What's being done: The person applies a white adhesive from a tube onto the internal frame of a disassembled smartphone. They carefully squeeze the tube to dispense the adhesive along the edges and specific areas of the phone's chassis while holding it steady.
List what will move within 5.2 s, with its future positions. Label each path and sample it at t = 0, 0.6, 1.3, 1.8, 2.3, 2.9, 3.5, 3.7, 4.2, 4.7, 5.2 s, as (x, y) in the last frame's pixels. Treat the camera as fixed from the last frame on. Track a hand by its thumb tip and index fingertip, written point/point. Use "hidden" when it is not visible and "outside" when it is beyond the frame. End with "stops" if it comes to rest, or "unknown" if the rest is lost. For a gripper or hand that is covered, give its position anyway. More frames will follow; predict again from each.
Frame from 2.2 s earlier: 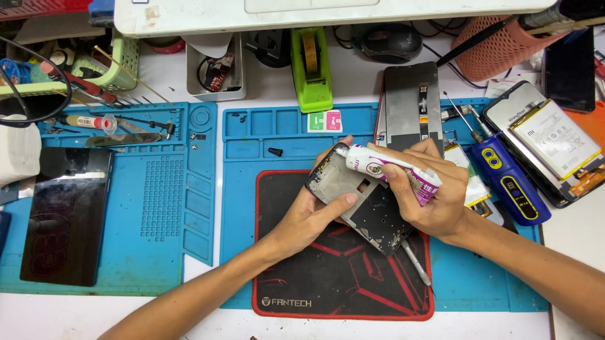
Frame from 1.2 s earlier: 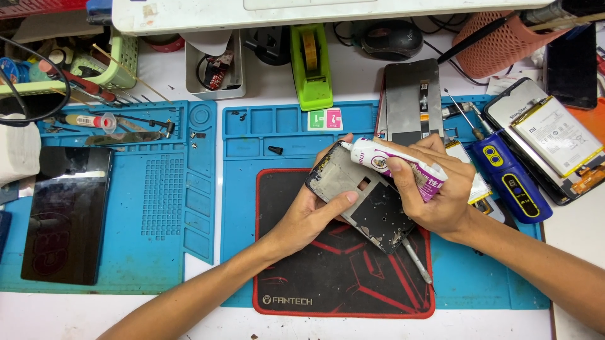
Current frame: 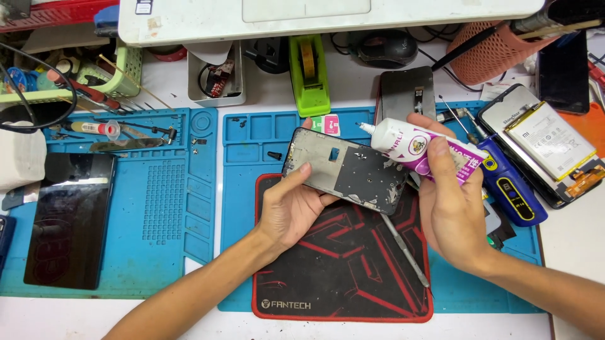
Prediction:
black and silver phone chassis: (344, 171) (355, 176) (359, 202) (355, 199) (356, 198) (357, 198) (355, 195) (355, 195) (355, 193) (355, 190) (354, 188)
white and purple adhesive tube: (425, 150) (413, 138) (419, 156) (354, 220) (353, 219) (354, 217) stops
left hand: (309, 166)/(308, 125) (273, 145)/(343, 133) (333, 175)/(370, 172) (333, 177)/(361, 173) (334, 178)/(363, 173) (335, 178)/(364, 172) (330, 176)/(358, 168) (329, 176)/(357, 167) (329, 175)/(355, 166) (326, 174)/(351, 163) (323, 172)/(347, 158)
right hand: (438, 142)/(414, 120) (418, 128)/(393, 140) (420, 147)/(396, 129) (351, 226)/(333, 200) (347, 226)/(333, 198) (350, 223)/(334, 197) (349, 225)/(335, 199) (349, 224)/(334, 200) (350, 224)/(335, 200) (352, 224)/(336, 200) (353, 220)/(338, 198)

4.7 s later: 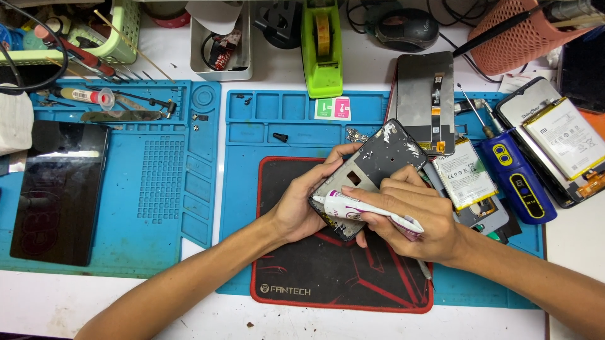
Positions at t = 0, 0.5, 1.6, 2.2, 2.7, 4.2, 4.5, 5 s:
black and silver phone chassis: (368, 178) (366, 176) (366, 174) (366, 173) (362, 180) (397, 145) (402, 143) (407, 160)
white and purple adhesive tube: (371, 210) (373, 207) (374, 203) (374, 205) (381, 213) (430, 192) (424, 192) (500, 137)
left hand: (339, 160)/(364, 150) (336, 158)/(361, 145) (335, 156)/(359, 143) (334, 162)/(355, 143) (339, 155)/(356, 144) (383, 99)/(409, 106) (384, 98)/(411, 112) (387, 85)/(435, 53)
right hand: (366, 215)/(351, 188) (368, 211)/(353, 186) (370, 205)/(356, 184) (368, 209)/(355, 184) (374, 213)/(359, 184) (419, 196)/(396, 164) (411, 194)/(391, 166) (500, 124)/(475, 104)

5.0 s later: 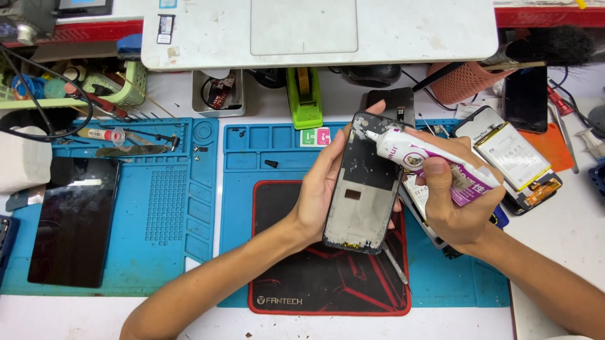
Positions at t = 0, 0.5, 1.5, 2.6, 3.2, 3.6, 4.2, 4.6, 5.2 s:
black and silver phone chassis: (366, 183) (374, 196) stops
white and purple adhesive tube: (432, 164) (431, 163) (430, 165) (430, 167) (427, 170) (429, 171) (427, 175) stops
left hand: (344, 129)/(382, 102) (356, 147)/(393, 116) (353, 151)/(393, 118) (349, 143)/(387, 113) (356, 148)/(394, 117) stops
right hand: (430, 155)/(414, 139) (432, 154)/(417, 134) (427, 157)/(413, 136) (429, 160)/(416, 139) (423, 162)/(411, 145) (420, 169)/(471, 171) (419, 169)/(464, 165) (418, 169)/(456, 160) (419, 170)/(411, 153)

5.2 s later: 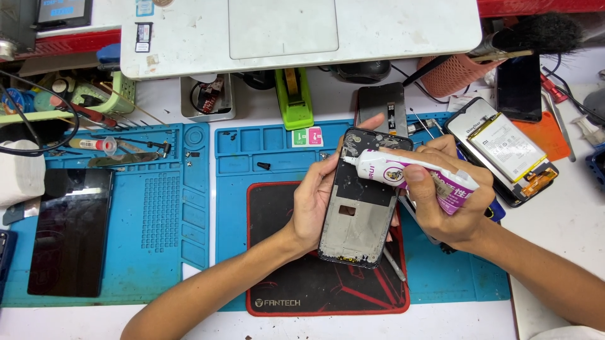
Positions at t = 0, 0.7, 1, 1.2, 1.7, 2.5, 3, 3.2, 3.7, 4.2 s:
white and purple adhesive tube: (413, 176) (411, 177) (410, 178) (410, 179) (408, 182) (408, 181) (407, 182) stops
left hand: (341, 148)/(381, 115) (340, 147)/(382, 114) (339, 148)/(381, 115) (339, 148)/(381, 115) (340, 147)/(380, 114) (340, 147)/(380, 114) (339, 146)/(380, 113) (340, 147)/(380, 114) (339, 148)/(379, 114) (333, 153)/(373, 152)
right hand: (407, 169)/(399, 151) (405, 171)/(395, 156) (405, 173)/(395, 156) (404, 173)/(393, 157) (402, 174)/(392, 160) (400, 175)/(391, 159) (400, 174)/(389, 159) (401, 176)/(390, 162) (399, 178)/(392, 168) (399, 176)/(399, 178)

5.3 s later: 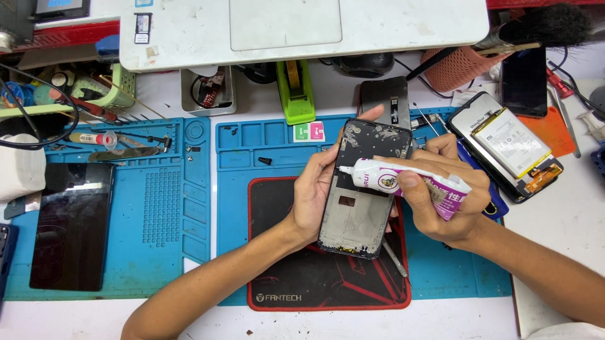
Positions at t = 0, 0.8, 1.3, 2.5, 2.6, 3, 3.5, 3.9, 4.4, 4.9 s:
right hand: (402, 171)/(395, 172) (400, 171)/(390, 158) (402, 173)/(387, 161) (398, 172)/(388, 160) (396, 176)/(381, 164) (399, 175)/(385, 162) (395, 178)/(382, 163) (397, 175)/(380, 165) (395, 173)/(378, 165) (392, 177)/(376, 168)

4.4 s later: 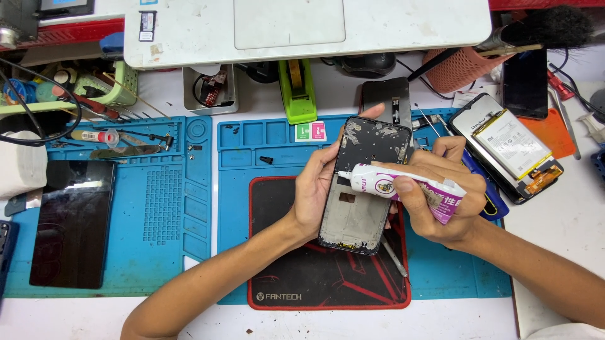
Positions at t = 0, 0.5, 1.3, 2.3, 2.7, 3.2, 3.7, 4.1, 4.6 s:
white and purple adhesive tube: (405, 187) (402, 190) (402, 189) (400, 192) (399, 193) (395, 199) (399, 195) (396, 199) (396, 199)
right hand: (397, 172)/(379, 164) (394, 176)/(378, 168) (394, 178)/(378, 166) (392, 181)/(375, 170) (391, 182)/(376, 171) (388, 191)/(370, 177) (392, 184)/(374, 173) (390, 189)/(370, 178) (389, 189)/(371, 177)

